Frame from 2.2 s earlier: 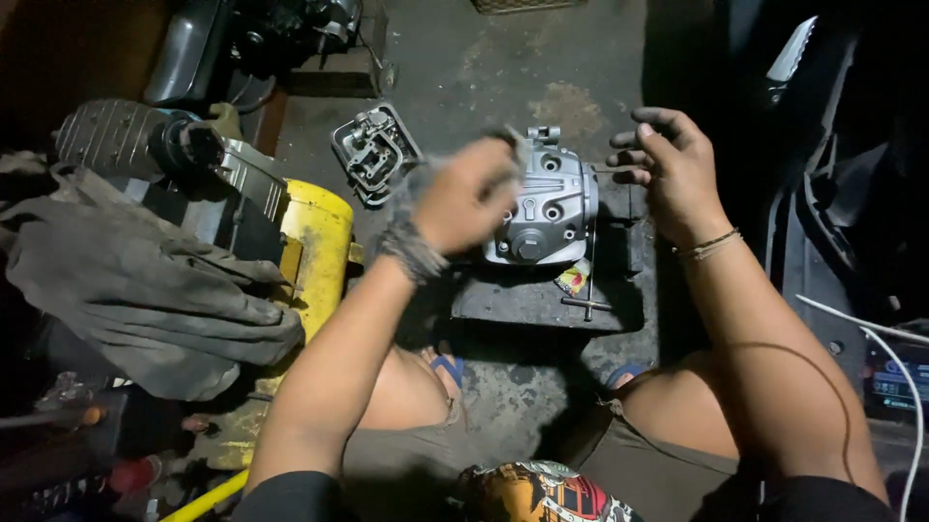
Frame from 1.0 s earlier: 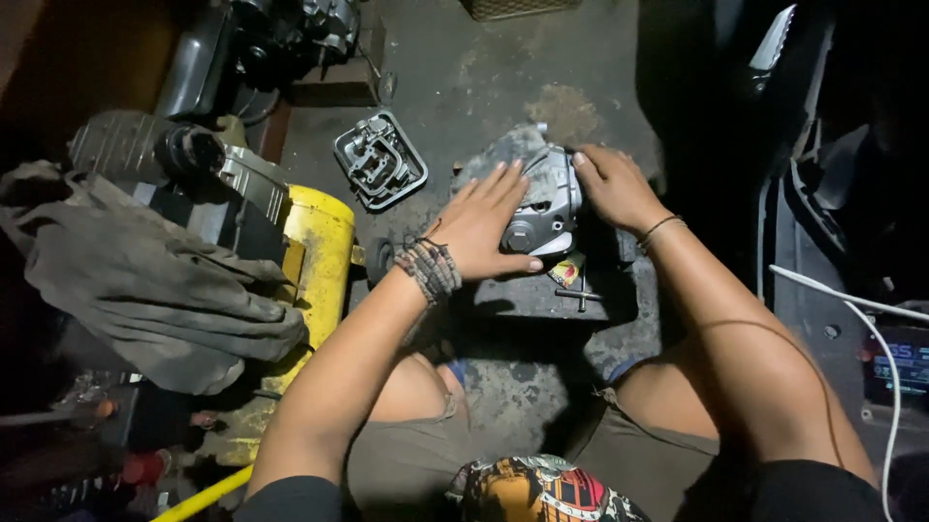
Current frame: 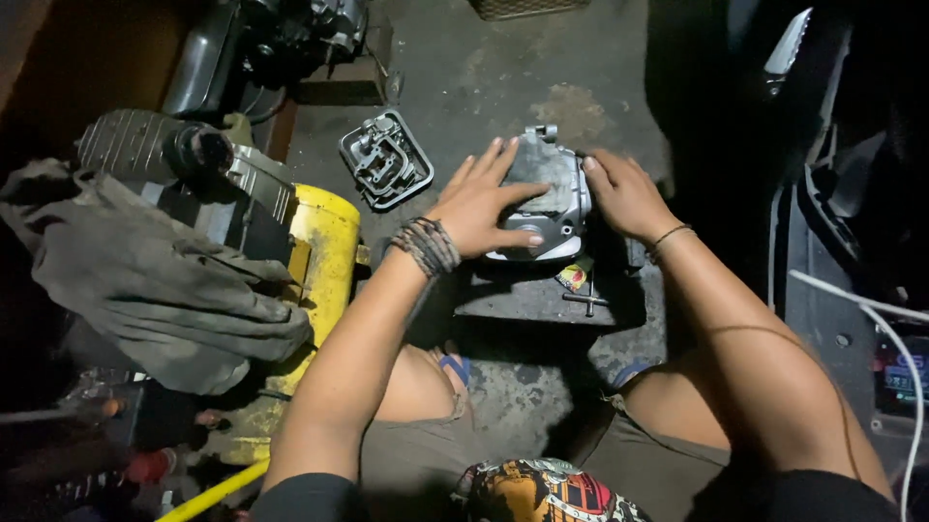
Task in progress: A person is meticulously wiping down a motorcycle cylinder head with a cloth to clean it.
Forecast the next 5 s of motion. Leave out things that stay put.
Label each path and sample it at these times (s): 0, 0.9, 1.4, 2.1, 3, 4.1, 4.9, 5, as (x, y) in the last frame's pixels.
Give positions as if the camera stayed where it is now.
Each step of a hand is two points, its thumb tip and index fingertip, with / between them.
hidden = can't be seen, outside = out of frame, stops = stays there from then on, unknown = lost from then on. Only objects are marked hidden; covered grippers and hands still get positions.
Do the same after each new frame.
small gray cleaning cloth: (534, 174) (530, 179) (515, 178) (512, 179) (523, 173) (543, 180) stops
left hand: (538, 246)/(542, 189) (538, 231)/(541, 188) (505, 219)/(509, 189) (500, 226)/(506, 193) (517, 213)/(520, 180) (542, 217)/(552, 180) (538, 225)/(552, 187) (535, 227)/(546, 188)

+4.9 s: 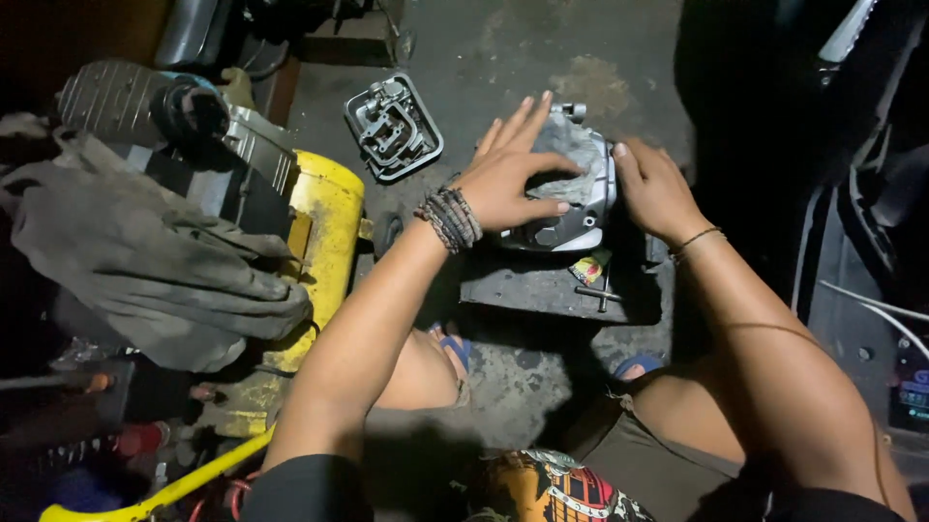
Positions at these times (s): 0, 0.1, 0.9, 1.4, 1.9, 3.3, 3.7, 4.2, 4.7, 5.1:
small gray cleaning cloth: (569, 160) (565, 159) (549, 150) (561, 150) (568, 155) (553, 155) (552, 160) (550, 164) (550, 179) (550, 173)
left hand: (559, 211)/(577, 170) (555, 212)/(569, 170) (540, 209)/(551, 167) (553, 201)/(560, 164) (562, 207)/(571, 167) (542, 233)/(557, 178) (542, 237)/(549, 183) (554, 254)/(542, 187) (557, 270)/(537, 190) (558, 267)/(536, 182)

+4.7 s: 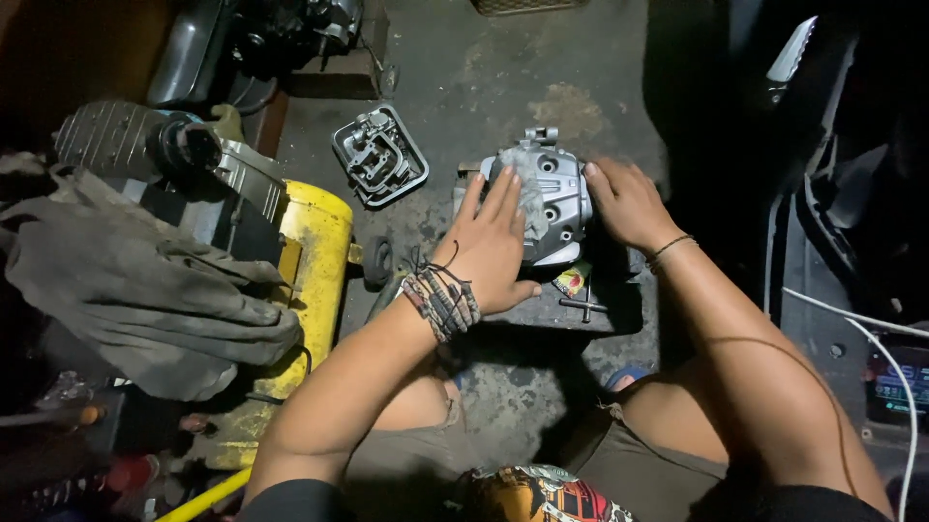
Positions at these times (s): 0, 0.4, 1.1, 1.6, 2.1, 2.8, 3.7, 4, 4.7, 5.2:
small gray cleaning cloth: (528, 203) (528, 197) (526, 166) (524, 175) (527, 161) (530, 165) (531, 162) (531, 163) (530, 174) (531, 185)
left hand: (539, 289)/(517, 213) (540, 286)/(515, 206) (571, 248)/(522, 152) (557, 275)/(513, 173) (558, 260)/(519, 161) (555, 254)/(518, 157) (556, 248)/(521, 153) (561, 257)/(526, 175) (529, 215)/(511, 146) (552, 241)/(541, 170)
right hand: (591, 165)/(588, 173) (591, 165)/(592, 179) (597, 165)/(592, 173) (593, 167)/(593, 176) (592, 165)/(591, 171) (589, 169)/(591, 159) (557, 201)/(568, 150) (553, 198)/(562, 142) (564, 202)/(562, 190) (554, 216)/(544, 166)

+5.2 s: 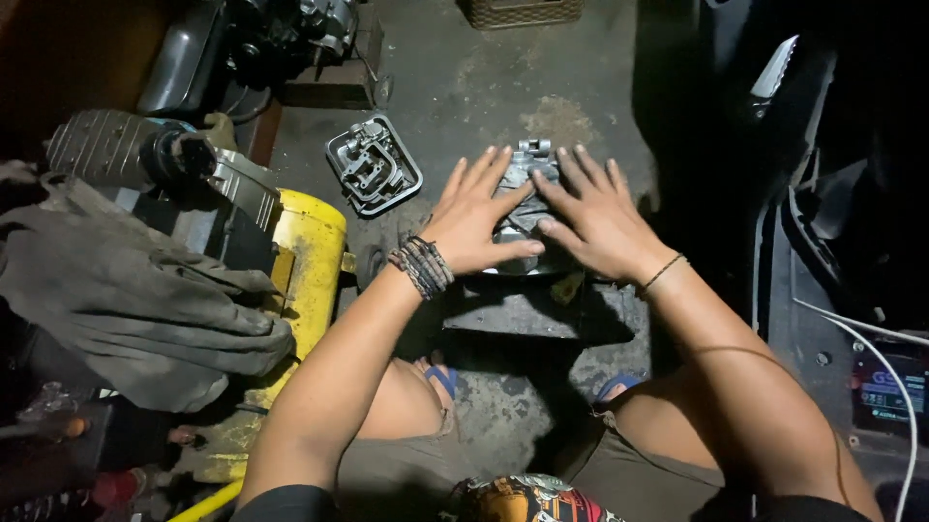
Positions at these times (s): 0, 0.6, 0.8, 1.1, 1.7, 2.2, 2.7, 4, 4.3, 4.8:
small gray cleaning cloth: (523, 196) (519, 187) (530, 184) (526, 184) (540, 223) (536, 207) (537, 204) stops
left hand: (543, 252)/(532, 182) (514, 212)/(502, 168) (502, 207)/(494, 171) (490, 223)/(480, 215) (503, 253)/(492, 222) (533, 267)/(515, 182) (537, 279)/(519, 174) (534, 267)/(520, 167) (536, 279)/(524, 178) (530, 274)/(526, 177)
right hand: (545, 227)/(535, 177) (538, 232)/(534, 183) (570, 222)/(560, 186) (567, 226)/(575, 203) (579, 235)/(590, 218) (543, 240)/(567, 180) (547, 256)/(569, 188) (531, 260)/(550, 195) (528, 262)/(548, 198) (524, 262)/(544, 201)

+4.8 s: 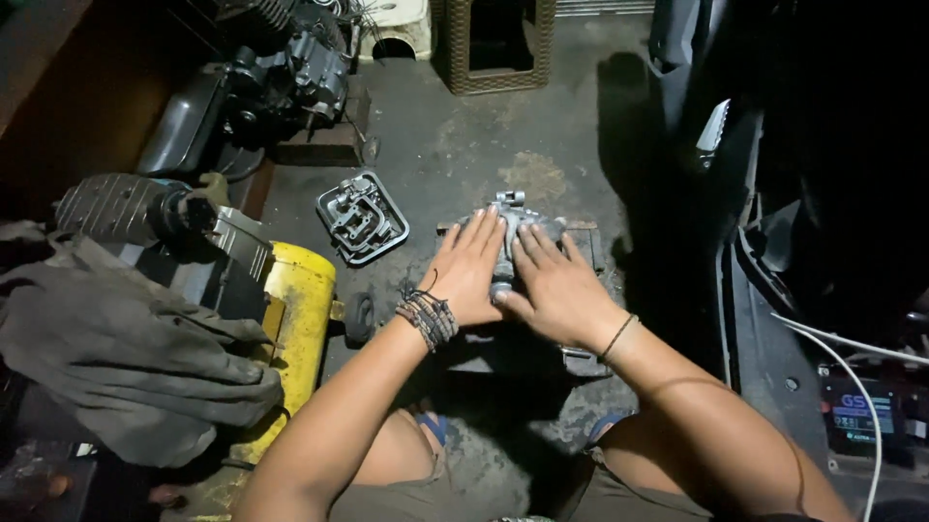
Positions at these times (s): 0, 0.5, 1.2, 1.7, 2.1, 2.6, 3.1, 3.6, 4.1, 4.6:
left hand: (508, 310)/(500, 220) (514, 313)/(500, 222) (514, 323)/(504, 226) (516, 315)/(495, 220) (512, 304)/(490, 211) (508, 301)/(493, 211) (518, 302)/(504, 211) (526, 302)/(514, 212) (527, 315)/(512, 220) (521, 324)/(499, 225)
right hand: (502, 298)/(518, 241) (507, 290)/(521, 234) (499, 306)/(518, 239) (506, 299)/(520, 241) (501, 294)/(517, 240) (502, 296)/(516, 240) (510, 290)/(521, 236) (521, 277)/(531, 232) (524, 277)/(526, 228) (520, 270)/(525, 217)

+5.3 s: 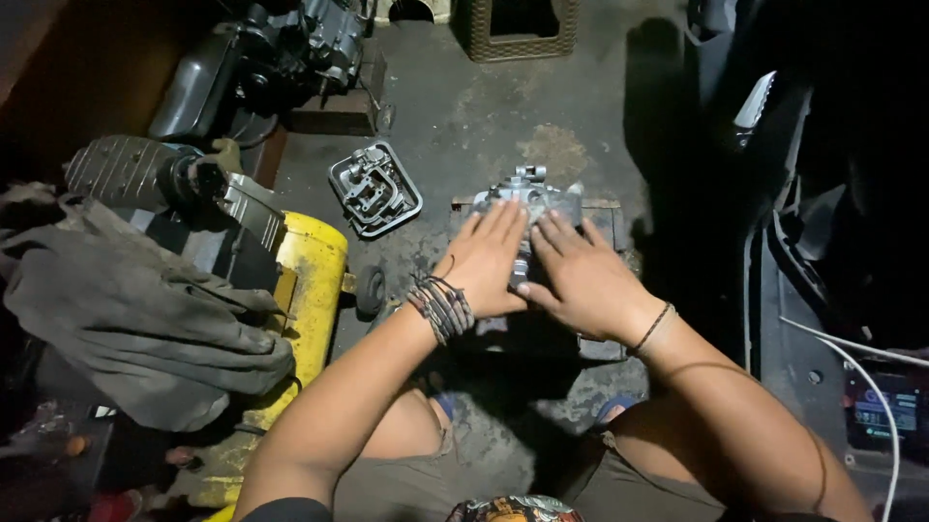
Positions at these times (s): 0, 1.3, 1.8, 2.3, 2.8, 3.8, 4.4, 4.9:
small gray cleaning cloth: (540, 212) (521, 229) (530, 232) (517, 220) (518, 218) (514, 192) (521, 199) (511, 204)
left hand: (526, 304)/(520, 210) (470, 242)/(467, 214) (470, 244)/(466, 216) (476, 247)/(471, 216) (471, 244)/(474, 212) (497, 254)/(471, 196) stops
right hand: (525, 291)/(538, 231) (506, 310)/(503, 241) (502, 321)/(506, 247) (510, 288)/(513, 225) (512, 291)/(516, 226) (510, 239)/(530, 184) (512, 270)/(529, 210) (506, 279)/(523, 218)

